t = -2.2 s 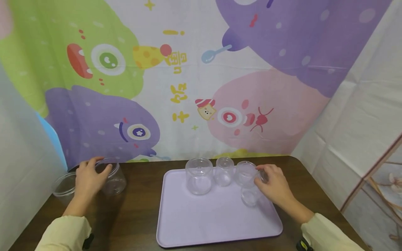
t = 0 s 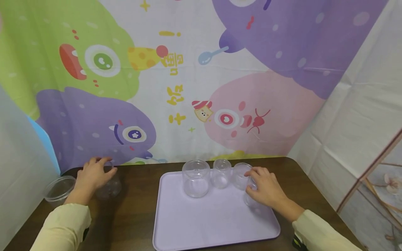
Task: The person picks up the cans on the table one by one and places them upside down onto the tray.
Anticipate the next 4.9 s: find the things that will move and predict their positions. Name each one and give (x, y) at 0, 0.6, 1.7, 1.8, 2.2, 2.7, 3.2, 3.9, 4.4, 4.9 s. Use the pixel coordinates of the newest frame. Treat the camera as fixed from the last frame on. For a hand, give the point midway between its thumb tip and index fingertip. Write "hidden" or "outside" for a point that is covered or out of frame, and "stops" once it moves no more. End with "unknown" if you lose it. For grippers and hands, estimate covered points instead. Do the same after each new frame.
tall clear plastic jar: (106, 179) (106, 179) (107, 175) (108, 176) (112, 178) (120, 183) (133, 188) (143, 190) (148, 191) (154, 192)
left hand: (117, 162) (117, 161) (107, 156) (106, 157) (105, 160) (109, 164) (119, 171) (129, 173) (133, 175) (139, 175)
right hand: (243, 178) (242, 178) (247, 166) (246, 166) (236, 169) (228, 170) (221, 172) (209, 175) (200, 176) (194, 177)

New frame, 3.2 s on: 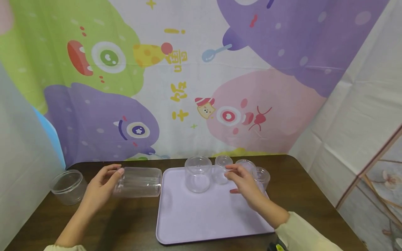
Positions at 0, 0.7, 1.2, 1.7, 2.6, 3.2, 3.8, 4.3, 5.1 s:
tall clear plastic jar: (137, 182) (147, 185) (152, 186) (157, 186) (165, 186) (170, 187) (176, 186) (180, 185) (195, 186)
left hand: (124, 165) (133, 168) (138, 169) (143, 170) (149, 170) (154, 171) (157, 171) (160, 172) (142, 172)
right hand: (223, 168) (211, 171) (202, 172) (197, 173) (189, 172) (188, 171) (191, 170) (193, 168) (206, 167)

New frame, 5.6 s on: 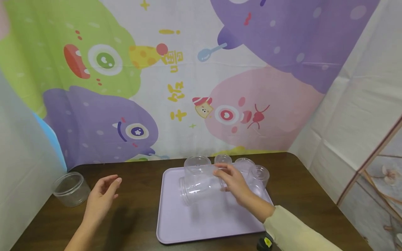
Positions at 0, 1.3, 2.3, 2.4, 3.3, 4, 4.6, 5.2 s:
tall clear plastic jar: (203, 185) (218, 191) (225, 189) (225, 189) (230, 187) stops
left hand: (121, 174) (83, 177) (76, 176) (76, 175) (80, 170) stops
right hand: (212, 166) (221, 167) (224, 166) (224, 166) (227, 167) stops

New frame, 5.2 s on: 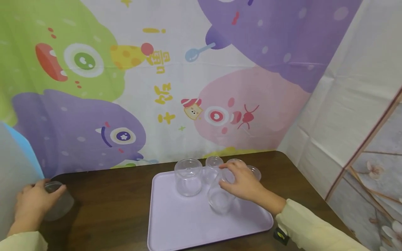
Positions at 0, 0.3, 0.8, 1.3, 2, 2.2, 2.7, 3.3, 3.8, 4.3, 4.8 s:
short wide clear plastic jar: (56, 201) (58, 199) (63, 197) (65, 196) (64, 197) (64, 199) (64, 200) (66, 201) (70, 200) (74, 200) (80, 195)
left hand: (62, 179) (64, 177) (69, 175) (68, 174) (67, 174) (66, 176) (64, 177) (65, 178) (67, 179) (68, 179) (72, 177)
right hand: (217, 172) (216, 172) (215, 174) (215, 174) (214, 175) (213, 176) (212, 175) (210, 176) (209, 176) (213, 172) (213, 168)

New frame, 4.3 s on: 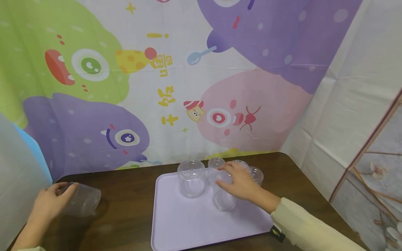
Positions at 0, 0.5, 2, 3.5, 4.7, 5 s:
short wide clear plastic jar: (80, 199) (86, 195) (120, 191) (149, 191) (165, 192) (166, 192)
left hand: (75, 180) (78, 177) (111, 175) (138, 176) (152, 178) (153, 178)
right hand: (215, 173) (215, 169) (190, 172) (172, 174) stops

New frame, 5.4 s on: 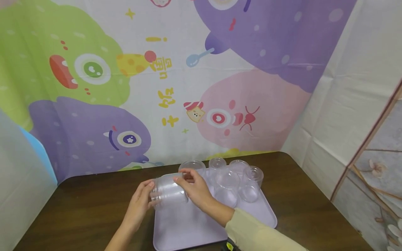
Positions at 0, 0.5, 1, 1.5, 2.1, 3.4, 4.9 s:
short wide clear plastic jar: (169, 191) (171, 191) (174, 191) (177, 194) (184, 199) (193, 202) (193, 203)
left hand: (155, 178) (157, 178) (156, 179) (151, 181) (148, 183) (144, 190) (145, 194)
right hand: (176, 171) (177, 170) (176, 172) (177, 175) (176, 186) (181, 194) (178, 198)

